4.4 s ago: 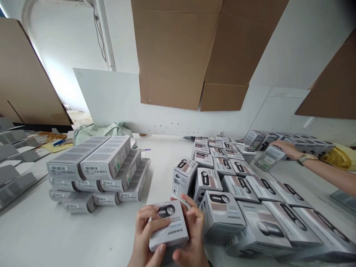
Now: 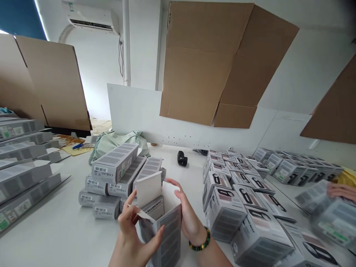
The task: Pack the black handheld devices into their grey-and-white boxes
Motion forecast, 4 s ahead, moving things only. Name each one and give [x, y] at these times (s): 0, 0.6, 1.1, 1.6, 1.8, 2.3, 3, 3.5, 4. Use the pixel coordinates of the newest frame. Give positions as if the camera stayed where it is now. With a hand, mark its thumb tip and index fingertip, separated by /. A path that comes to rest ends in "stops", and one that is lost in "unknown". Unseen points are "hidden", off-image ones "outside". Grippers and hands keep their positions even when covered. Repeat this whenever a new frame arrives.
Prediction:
black handheld device: [182, 158] [179, 159] [184, 147] [192, 224] [197, 225] [199, 224] [202, 234] [197, 234] hidden
grey-and-white product box: [161, 228] [137, 239] [145, 243] [193, 258] [198, 259] [200, 254] [203, 238] [198, 238] [195, 232]
left hand: [156, 221]/[140, 214] [112, 212]/[128, 197] [139, 255]/[118, 225] [183, 253]/[172, 229] [187, 252]/[178, 227] [184, 247]/[178, 219] [189, 235]/[183, 223] [181, 207]/[179, 200] [195, 243]/[190, 226]

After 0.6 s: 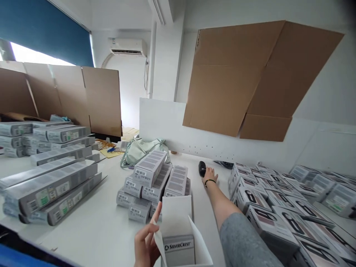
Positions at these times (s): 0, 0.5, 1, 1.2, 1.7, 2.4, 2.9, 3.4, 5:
grey-and-white product box: [250, 202] [250, 202] [250, 202] [250, 202] [250, 202] [250, 202] [250, 202] [250, 202] [250, 230]
black handheld device: [202, 168] [214, 157] [238, 240] [244, 242] [247, 241] [249, 253] [243, 253] hidden hidden
grey-and-white product box: [179, 243] [193, 247] outside outside outside [249, 259] [240, 258] [235, 251] [224, 219]
left hand: [154, 212]/[163, 200] [187, 259]/[163, 226] outside/[213, 241] outside/[220, 240] [223, 265]/[218, 232] [232, 252]/[225, 236] [218, 219]/[214, 211] [242, 262]/[232, 242] [217, 202]/[211, 194]
right hand: [202, 167]/[205, 166] [221, 148]/[220, 144] [237, 239]/[229, 214] [247, 237]/[239, 218] [252, 242]/[238, 220] [257, 238]/[241, 205] [255, 232]/[233, 205] [239, 254]/[234, 235] [268, 247]/[256, 212]

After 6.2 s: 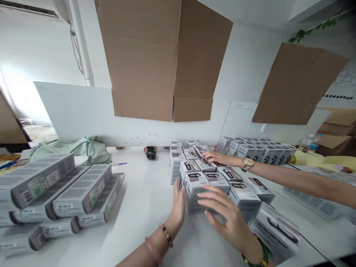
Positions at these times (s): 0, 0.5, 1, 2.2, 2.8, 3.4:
grey-and-white product box: [217, 183] [216, 191] stops
black handheld device: [151, 153] [151, 153] [151, 153] [144, 163] [109, 211] hidden
grey-and-white product box: [84, 190] [94, 183] [128, 211] [105, 229] [131, 241] [133, 233]
left hand: [184, 185]/[180, 177] [102, 183]/[95, 172] [123, 219]/[111, 197] [91, 223]/[86, 215] [124, 236]/[106, 218] [129, 240]/[121, 224]
right hand: [206, 208]/[198, 203] [158, 215]/[151, 216] [126, 211]/[136, 179] [142, 163]/[144, 158] [113, 212]/[114, 202] [130, 224]/[154, 174]

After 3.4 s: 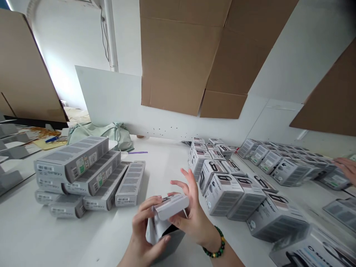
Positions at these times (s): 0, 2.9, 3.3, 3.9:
grey-and-white product box: [168, 225] [201, 187] stops
grey-and-white product box: hidden hidden outside [174, 232]
right hand: [171, 218]/[191, 171] outside outside/[147, 237] [190, 266]/[176, 227]

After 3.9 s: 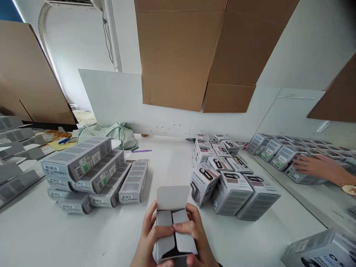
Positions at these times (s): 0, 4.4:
grey-and-white product box: [174, 231] [151, 203]
left hand: [172, 259]/[171, 229] [172, 251]/[162, 209]
right hand: outside/[174, 227] outside/[197, 223]

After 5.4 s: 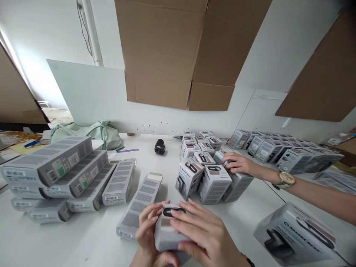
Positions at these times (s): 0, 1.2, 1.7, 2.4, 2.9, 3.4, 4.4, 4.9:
grey-and-white product box: [171, 231] hidden hidden [172, 246] [185, 233] [189, 227] [185, 223] [185, 225]
black handheld device: [160, 147] [154, 145] [144, 137] [163, 226] [187, 226] [193, 225] hidden hidden
right hand: [178, 248]/[166, 222] [150, 145]/[154, 142] [140, 130]/[147, 128] [168, 245]/[165, 204] [191, 256]/[179, 193] [210, 216]/[183, 213] [190, 243]/[187, 233] [193, 266]/[187, 243]

